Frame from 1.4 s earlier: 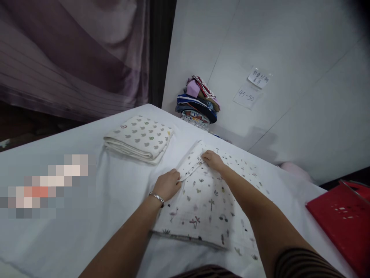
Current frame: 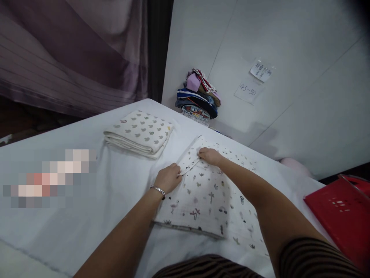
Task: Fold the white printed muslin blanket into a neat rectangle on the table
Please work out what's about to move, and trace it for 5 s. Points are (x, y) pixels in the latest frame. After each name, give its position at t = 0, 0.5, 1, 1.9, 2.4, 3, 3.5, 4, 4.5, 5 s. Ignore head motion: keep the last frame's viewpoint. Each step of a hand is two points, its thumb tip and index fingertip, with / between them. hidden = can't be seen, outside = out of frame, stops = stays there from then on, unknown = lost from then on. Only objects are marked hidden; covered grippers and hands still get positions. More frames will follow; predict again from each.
white muslin blanket with palm tree and animal print: (212, 193) (212, 193) (212, 193) (212, 194) (211, 194) (211, 193) (209, 194) (198, 192) (198, 188) (197, 185)
left hand: (179, 175)/(178, 177) (179, 175)/(178, 177) (179, 176)/(178, 177) (179, 175)/(178, 177) (179, 174)/(177, 176) (178, 172)/(176, 173) (171, 166)/(170, 169) (164, 165)/(163, 167) stops
right hand: (200, 157)/(199, 159) (199, 157)/(200, 159) (199, 158)/(198, 159) (201, 159)/(201, 160) (201, 159)/(201, 159) (200, 158)/(199, 157) (197, 146)/(194, 146) (178, 140)/(175, 141) (182, 138)/(184, 130) (181, 134)/(182, 131)

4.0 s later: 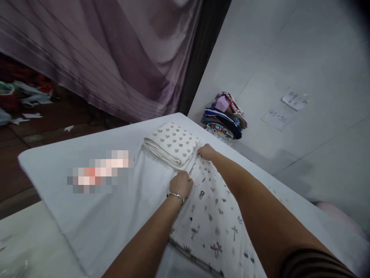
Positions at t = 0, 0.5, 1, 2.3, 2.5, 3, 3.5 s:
white muslin blanket with palm tree and animal print: (219, 219) (218, 214) (218, 210) (221, 215) stops
right hand: (203, 154)/(199, 155) (206, 153)/(209, 146) (206, 149)/(207, 146) (202, 157)/(201, 158) (202, 157)/(201, 158) (201, 159)/(196, 158) (201, 162)/(198, 162)

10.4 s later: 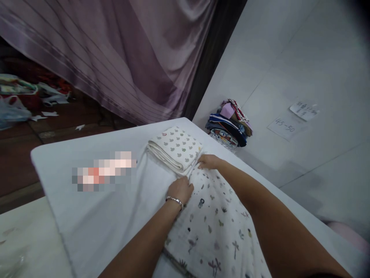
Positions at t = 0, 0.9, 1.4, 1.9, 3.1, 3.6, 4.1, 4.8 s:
white muslin blanket with palm tree and animal print: (220, 225) (218, 220) stops

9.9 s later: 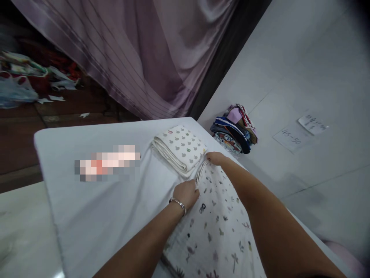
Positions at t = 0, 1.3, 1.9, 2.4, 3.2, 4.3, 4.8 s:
white muslin blanket with palm tree and animal print: (220, 225) (219, 225) (229, 233) (245, 255) stops
left hand: (196, 189)/(194, 190) (196, 189)/(194, 189) (203, 201)/(202, 199) (209, 221)/(208, 219) (209, 222)/(207, 217) (209, 223)/(209, 221) (208, 223)/(208, 220)

